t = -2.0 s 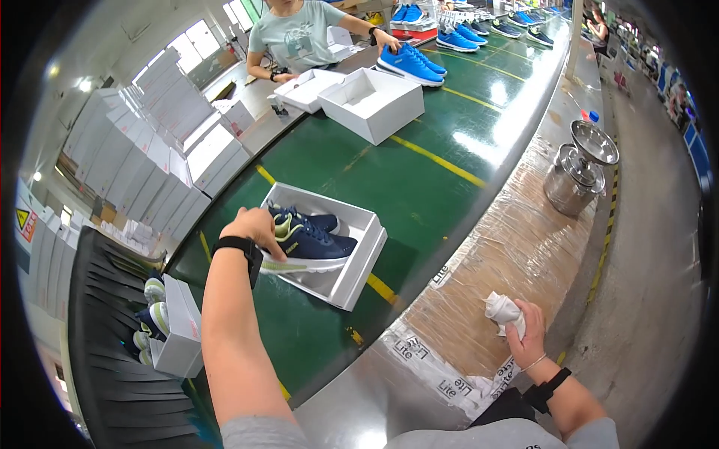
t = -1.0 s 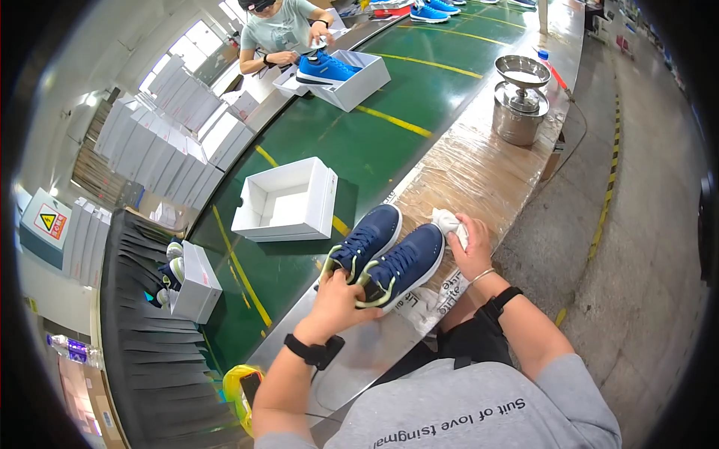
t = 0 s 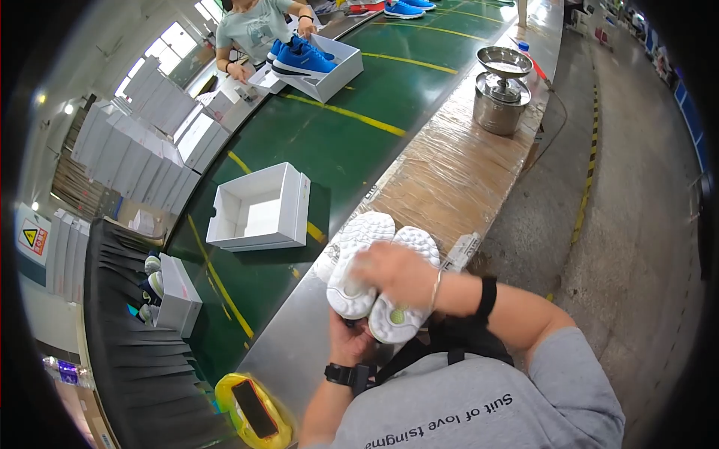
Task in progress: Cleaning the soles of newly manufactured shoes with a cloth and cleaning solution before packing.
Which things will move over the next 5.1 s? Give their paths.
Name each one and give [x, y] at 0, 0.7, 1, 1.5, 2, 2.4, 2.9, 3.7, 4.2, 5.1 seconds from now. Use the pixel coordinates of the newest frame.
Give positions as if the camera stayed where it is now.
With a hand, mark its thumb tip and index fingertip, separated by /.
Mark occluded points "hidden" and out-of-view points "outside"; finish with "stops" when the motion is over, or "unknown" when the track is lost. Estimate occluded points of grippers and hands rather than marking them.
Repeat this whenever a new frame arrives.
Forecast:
pair of navy and lime sneakers: [382, 273] [400, 276] [388, 259] [387, 269] [389, 254] [381, 245] [375, 243] [215, 224] [234, 216] [189, 225]
white cleaning cloth: [357, 275] [364, 205] [319, 316] [419, 211] [395, 309] [418, 268] [415, 224] [431, 225] [434, 227] [440, 222]
open white shoebox: [259, 209] [259, 209] [259, 209] [259, 209] [259, 209] [259, 209] [259, 209] [259, 209] [259, 209] [215, 249]
left hand: [337, 295]/[357, 284] [346, 296]/[366, 284] [349, 297]/[361, 284] [340, 283]/[360, 273] [339, 267]/[358, 255] [333, 261]/[356, 248] [331, 257]/[354, 248] [171, 232]/[192, 221] [183, 199]/[210, 203] [230, 280]/[218, 254]
right hand: [377, 277]/[357, 269] [371, 213]/[358, 211] [354, 321]/[328, 321] [425, 218]/[415, 212] [420, 317]/[403, 312] [435, 277]/[422, 271] [426, 234]/[415, 228] [437, 229]/[433, 218] [441, 232]/[439, 219] [449, 226]/[447, 213]

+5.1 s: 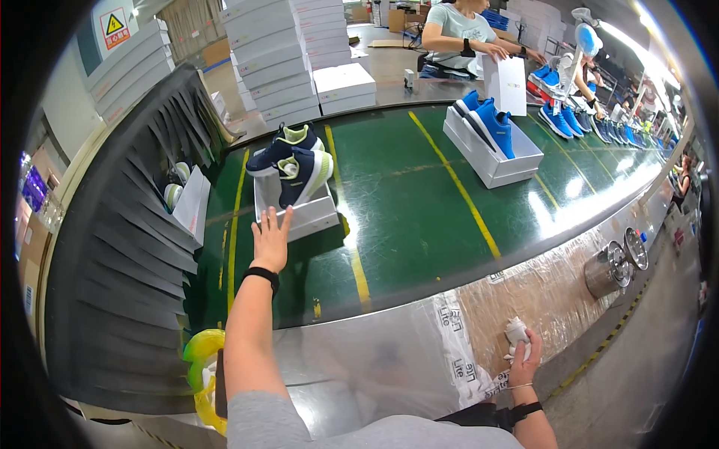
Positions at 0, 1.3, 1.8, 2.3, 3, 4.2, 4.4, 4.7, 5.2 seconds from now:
pair of bright blue sneakers: [485, 123] [485, 123] [485, 123] [425, 189] [429, 174] [436, 322] [436, 324] [440, 324] [457, 323]
white cleaning cloth: [517, 336] [534, 329] [537, 323] [532, 324] [531, 318] [514, 310] [494, 330] [536, 347] [509, 378]
open white shoebox: [294, 204] [273, 200] stops
open white shoebox: [493, 147] [491, 153] [432, 220] stops
left hand: [278, 241]/[288, 207] [476, 189]/[485, 157] [461, 239]/[481, 211] [439, 186]/[430, 166] [502, 188]/[460, 142] [419, 329]/[436, 337] [421, 329]/[437, 336] [423, 333]/[436, 340] [437, 328]/[452, 333]
right hand: [522, 344]/[526, 332] [532, 341]/[546, 326] [537, 333]/[548, 320] [530, 335]/[543, 323] [530, 328]/[542, 317] [515, 323]/[507, 316] [505, 345]/[497, 337] [535, 358]/[536, 349] [520, 390]/[516, 380]

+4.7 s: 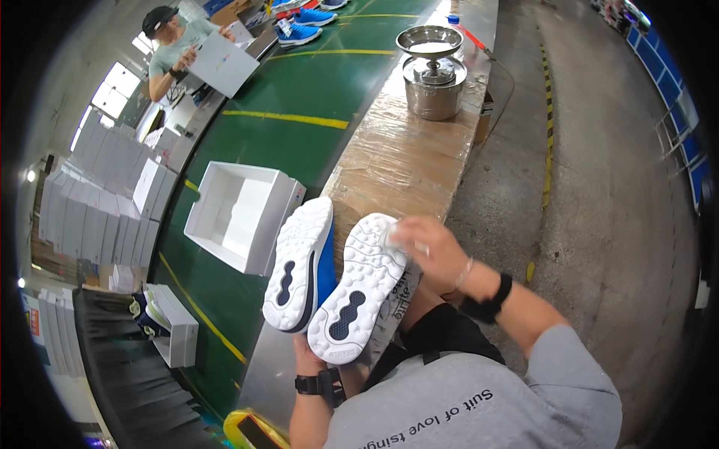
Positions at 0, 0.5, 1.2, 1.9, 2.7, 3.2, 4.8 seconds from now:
pair of bright blue sneakers: [333, 277] [342, 266] [354, 268] [356, 253] [205, 197] [165, 257] [165, 257]
white cleaning cloth: [393, 238] [357, 306] [300, 283] [285, 312] [436, 228] [432, 232] [399, 200]
left hand: [300, 308]/[324, 299] [308, 294]/[326, 285] [316, 304]/[328, 297] [313, 291]/[328, 277] [146, 189]/[165, 186] [253, 211]/[244, 201] [301, 263]/[289, 261]
right hand: [405, 247]/[393, 240] [384, 306]/[366, 302] [324, 276]/[303, 278] [314, 308]/[291, 316] [450, 220]/[442, 208] [439, 223]/[434, 211] [403, 200]/[405, 186]

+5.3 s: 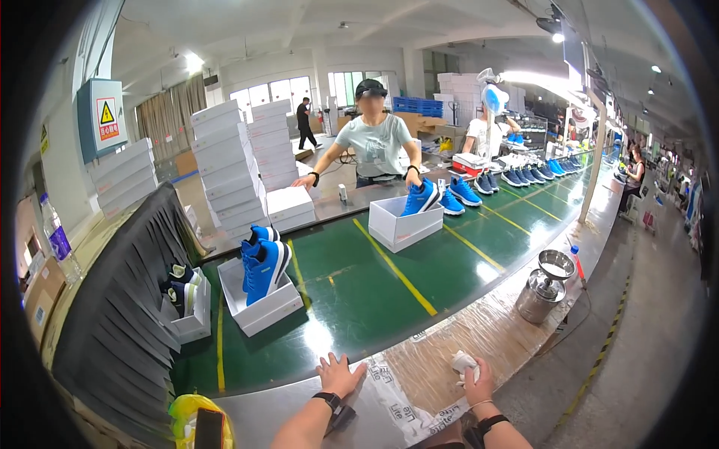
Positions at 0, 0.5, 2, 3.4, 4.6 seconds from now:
white cleaning cloth: [465, 365] [465, 366] [452, 380] [453, 379] [456, 375]
left hand: [366, 366]/[343, 356] [365, 366]/[339, 358] [346, 377]/[323, 366] stops
right hand: [467, 371]/[475, 360] [469, 371]/[476, 360] [454, 387]/[464, 375] [457, 386]/[466, 374] [460, 382]/[469, 371]

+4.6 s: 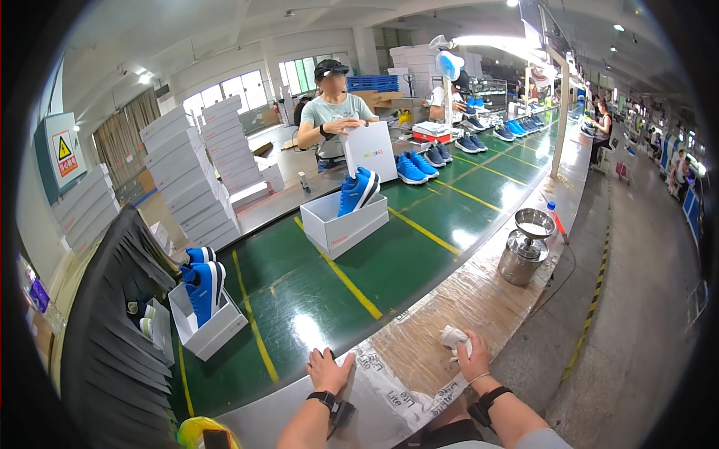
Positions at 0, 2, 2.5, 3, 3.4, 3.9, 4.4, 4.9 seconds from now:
white cleaning cloth: [455, 340] [466, 331] [469, 327] [472, 326] [470, 324] [471, 322] [471, 324] [461, 326]
left hand: [351, 357]/[327, 351] [364, 349]/[338, 344] [367, 347]/[340, 343] [369, 346]/[342, 342] [370, 344]/[343, 340] [372, 342]/[346, 338] [371, 344]/[344, 340] [357, 345]/[334, 339]
right hand: [460, 346]/[466, 334] [471, 335]/[476, 323] [474, 333]/[479, 320] [476, 331]/[482, 319] [476, 329]/[481, 317] [476, 328]/[481, 316] [474, 333]/[481, 319] [464, 335]/[471, 319]

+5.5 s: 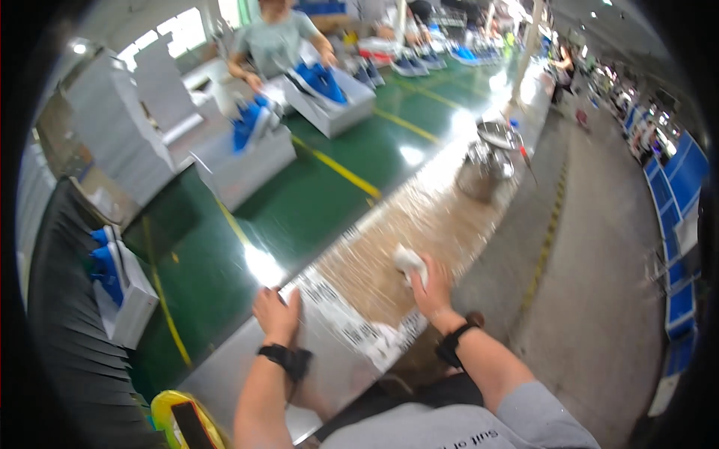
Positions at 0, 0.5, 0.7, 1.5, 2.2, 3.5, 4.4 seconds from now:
left hand: [294, 294]/[274, 291] [292, 290]/[275, 288] [292, 290]/[274, 288] [287, 288]/[267, 286] [287, 290]/[271, 286] [280, 288]/[263, 286] [275, 281]/[256, 281]

